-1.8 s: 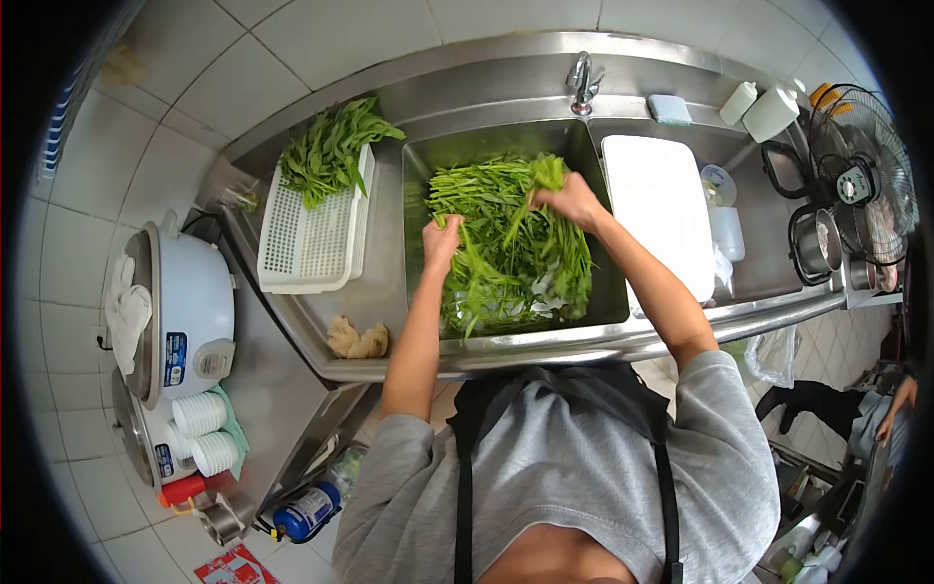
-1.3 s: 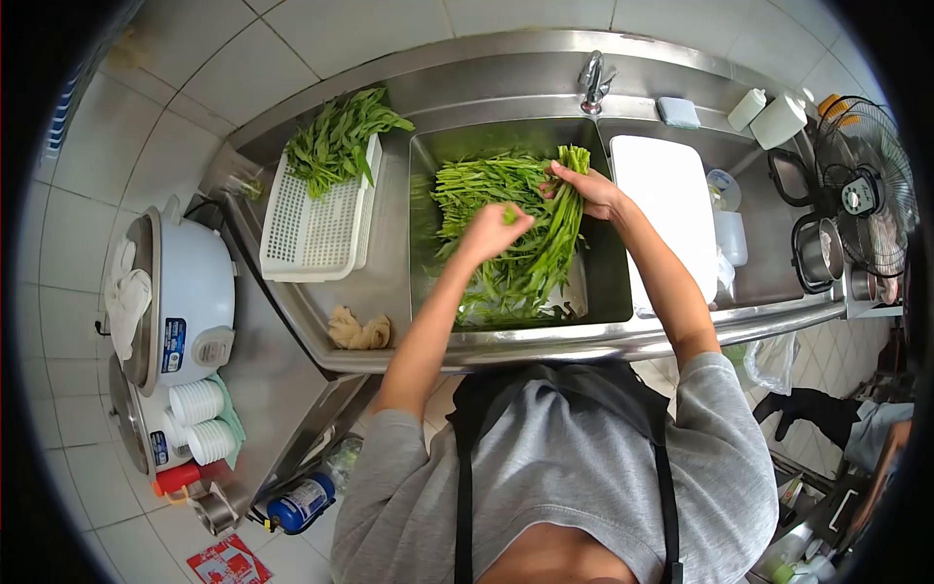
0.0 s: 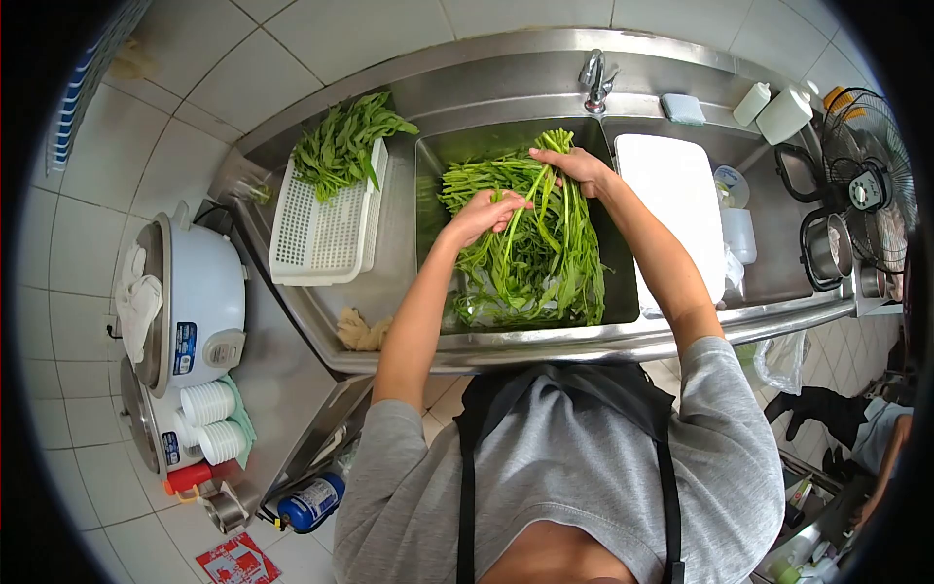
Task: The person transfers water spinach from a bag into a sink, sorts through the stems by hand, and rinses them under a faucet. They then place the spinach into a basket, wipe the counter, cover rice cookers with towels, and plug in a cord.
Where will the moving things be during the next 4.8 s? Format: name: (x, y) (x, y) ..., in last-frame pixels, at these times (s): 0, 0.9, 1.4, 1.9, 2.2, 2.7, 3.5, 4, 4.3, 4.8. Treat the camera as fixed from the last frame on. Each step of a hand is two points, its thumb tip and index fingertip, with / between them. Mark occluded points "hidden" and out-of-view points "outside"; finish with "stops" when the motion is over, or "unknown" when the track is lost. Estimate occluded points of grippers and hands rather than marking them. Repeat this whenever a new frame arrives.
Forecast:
handful of leafy water spinach: (499, 248) (472, 235) (510, 262) (494, 256) (492, 266) (490, 255) (472, 253) (486, 246) (476, 238) (485, 252)
left hand: (523, 197)/(528, 210) (486, 192)/(479, 193) (546, 223)/(537, 222) (524, 216)/(524, 223) (529, 230)/(525, 233) (504, 200)/(508, 212) (493, 209)/(487, 214) (542, 220)/(528, 216) (522, 213)/(515, 207) (508, 208)/(509, 214)
right hand: (532, 154)/(545, 170) (548, 194)/(547, 185) (536, 169)/(539, 172) (535, 176)/(540, 178) (536, 169)/(539, 172) (530, 176)/(532, 174) (541, 204)/(537, 189) (529, 172)/(533, 176) (519, 174)/(528, 176) (521, 162)/(526, 166)

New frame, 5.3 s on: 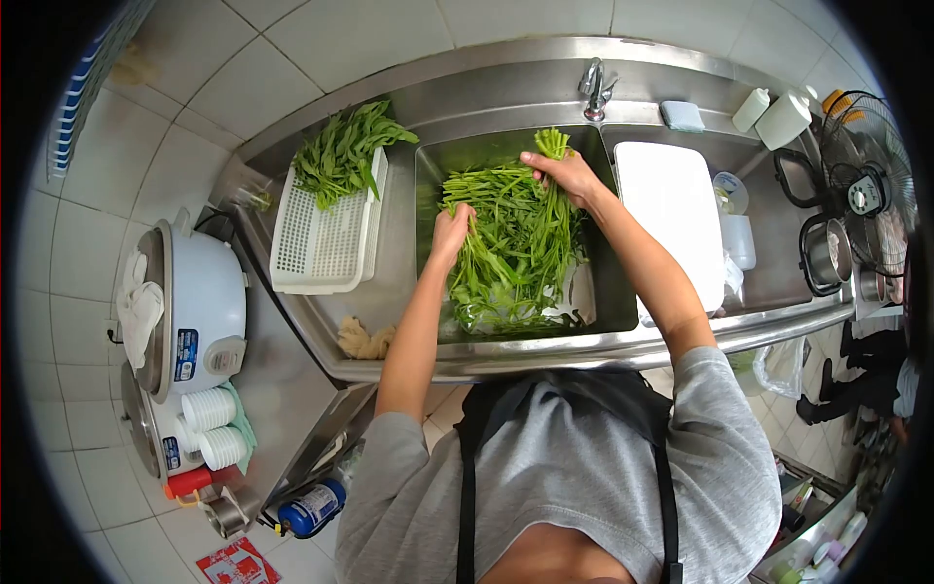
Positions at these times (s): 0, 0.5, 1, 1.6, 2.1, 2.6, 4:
bunch of long water spinach stems: (558, 209) (558, 228) (557, 223) (575, 223) (564, 225) (552, 221) (549, 241)
handful of leafy water spinach: (479, 263) (460, 249) (491, 256) (469, 245) (491, 258) (493, 254) (506, 261)
left hand: (467, 207)/(475, 215) (492, 208)/(483, 208) (545, 234)/(538, 226) (516, 229)/(509, 224) (525, 216)/(520, 218) (507, 202)/(511, 214) (504, 202)/(504, 212)
right hand: (523, 157)/(531, 165) (521, 204)/(523, 194) (531, 174)/(535, 184) (530, 192)/(537, 190) (520, 191)/(531, 191) (512, 188)/(521, 188) (510, 191)/(525, 209)

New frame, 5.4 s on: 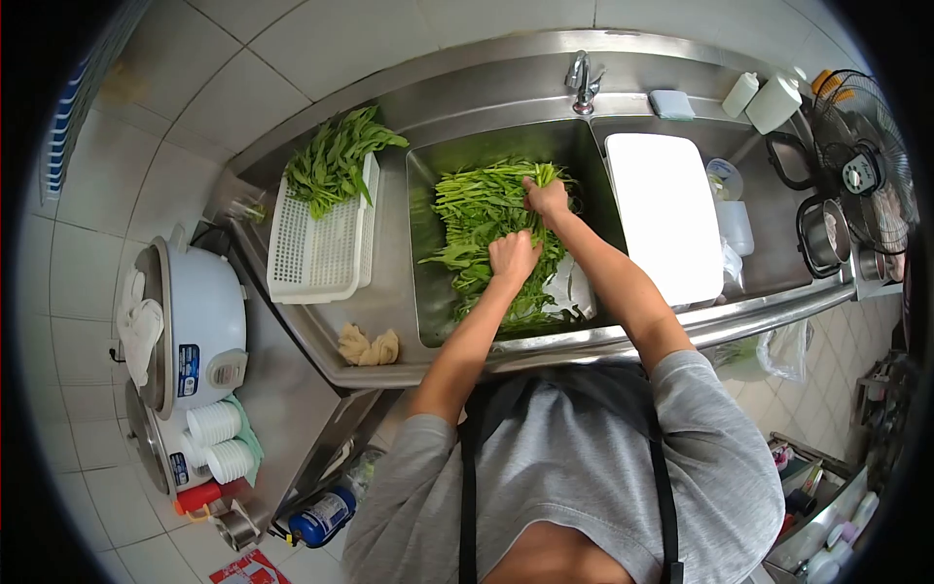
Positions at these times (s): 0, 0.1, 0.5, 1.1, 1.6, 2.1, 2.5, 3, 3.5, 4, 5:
bunch of long water spinach stems: (549, 222) (548, 221) (538, 222) (552, 222) (551, 218) (557, 212) (557, 230) (569, 225) (550, 218) (552, 211) (542, 230)
handful of leafy water spinach: (482, 267) (479, 266) (484, 272) (480, 277) (497, 277) (485, 273) (451, 256) (465, 272) (490, 271) (489, 267) (495, 260)
left hand: (542, 245)/(527, 234) (535, 243)/(520, 234) (521, 236)/(508, 236) (517, 242)/(507, 246) (522, 237)/(522, 242) (477, 213)/(481, 224) (494, 223)/(484, 220) (526, 249)/(511, 248) (522, 232)/(517, 231) (471, 210)/(477, 220) (493, 203)/(482, 209)
right hand: (527, 181)/(534, 192) (521, 176)/(530, 190) (499, 176)/(507, 177) (511, 175)/(542, 179) (517, 162)/(540, 183) (521, 158)/(537, 170) (522, 213)/(526, 206) (552, 169)/(555, 186) (525, 163)/(530, 173) (527, 167)/(538, 180) (495, 212)/(507, 208)

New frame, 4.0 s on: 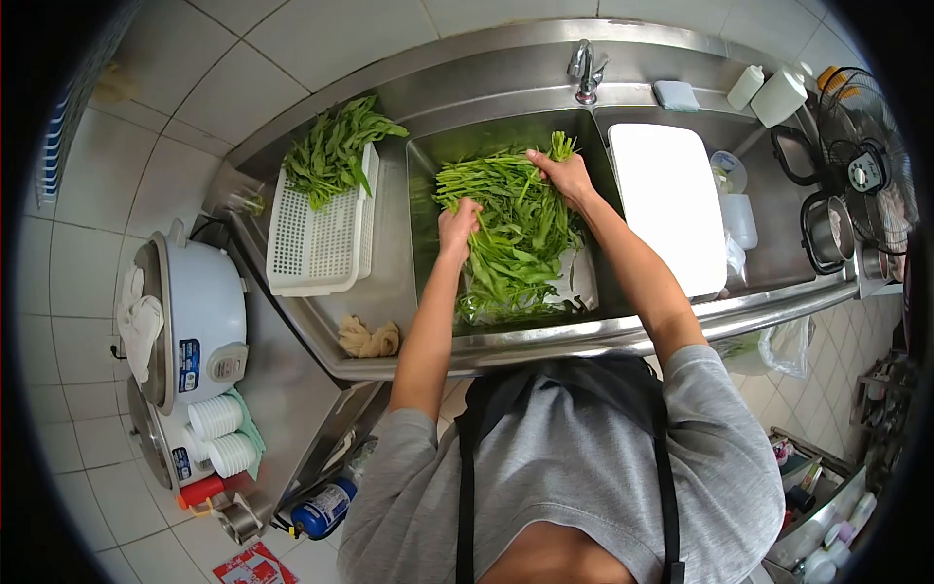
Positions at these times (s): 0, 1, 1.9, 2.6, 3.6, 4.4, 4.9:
bunch of long water spinach stems: (555, 201) (544, 220) (552, 218) (565, 209) (568, 206) (572, 205) (575, 198)
handful of leafy water spinach: (490, 258) (496, 251) (488, 275) (467, 290) (486, 289) (490, 288) (468, 294)
left hand: (471, 200)/(478, 210) (494, 194)/(483, 199) (523, 242)/(507, 236) (502, 266)/(496, 265) (526, 261)/(519, 263) (527, 264)/(523, 264) (493, 251)/(489, 255)
right hand: (528, 156)/(540, 170) (497, 202)/(508, 199) (519, 181)/(525, 183) (541, 147)/(549, 156) (550, 142)/(560, 154) (558, 138)/(568, 150) (567, 129)/(576, 139)

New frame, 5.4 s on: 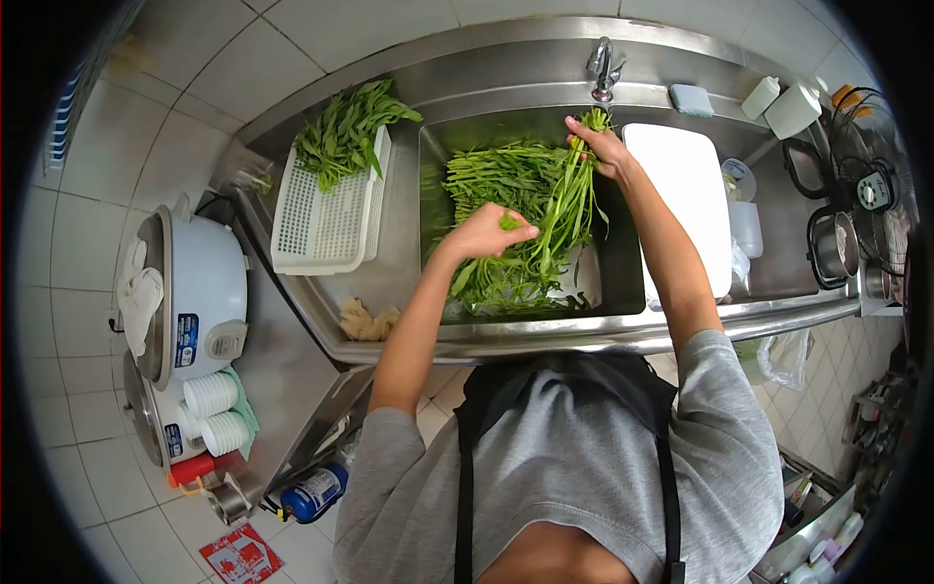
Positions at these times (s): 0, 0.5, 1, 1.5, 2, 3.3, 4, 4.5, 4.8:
bunch of long water spinach stems: (576, 187) (570, 188) (554, 173) (555, 179) (555, 186) (586, 189) (579, 192) stops
handful of leafy water spinach: (490, 267) (496, 258) (483, 266) (484, 258) (483, 243) (431, 270) (492, 250) (503, 260) (503, 258)
left hand: (536, 231)/(526, 235) (530, 209)/(529, 217) (499, 206)/(502, 218) (481, 190)/(483, 207) (525, 192)/(515, 192) (481, 245)/(467, 242) (529, 210)/(524, 215) (533, 214)/(538, 218) (517, 199)/(520, 209)
right hand: (567, 119)/(567, 132) (558, 127)/(566, 139) (529, 128)/(538, 133) (525, 134)/(535, 141) (522, 145)/(530, 147) (581, 118)/(574, 137) (546, 146)/(557, 166) (543, 144)/(563, 165) (546, 136)/(561, 156)

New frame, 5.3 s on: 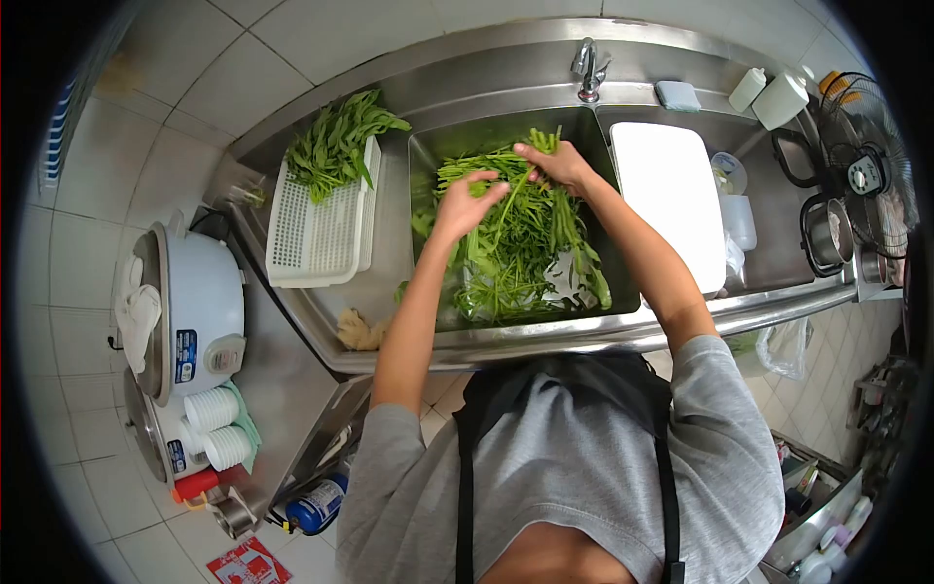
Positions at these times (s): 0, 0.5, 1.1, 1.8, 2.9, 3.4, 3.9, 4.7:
bunch of long water spinach stems: (558, 201) (583, 200) (574, 195) (564, 199) (557, 182) (553, 190) (552, 194) (578, 190)
handful of leafy water spinach: (452, 234) (432, 250) (490, 261) (492, 256) (493, 251) (494, 240) (498, 255) (480, 252)
left hand: (499, 186)/(492, 189) (499, 231)/(489, 224) (534, 222)/(524, 224) (528, 213)/(523, 214) (486, 191)/(493, 204) (508, 173)/(511, 186) (514, 190)/(518, 207) (514, 210)/(507, 215)
right hand: (515, 147)/(528, 163) (564, 167)/(559, 172) (546, 167)/(556, 178) (526, 166)/(542, 182) (521, 142)/(529, 152) (522, 144)/(531, 167) (528, 172)/(521, 173) (543, 177)/(541, 174)

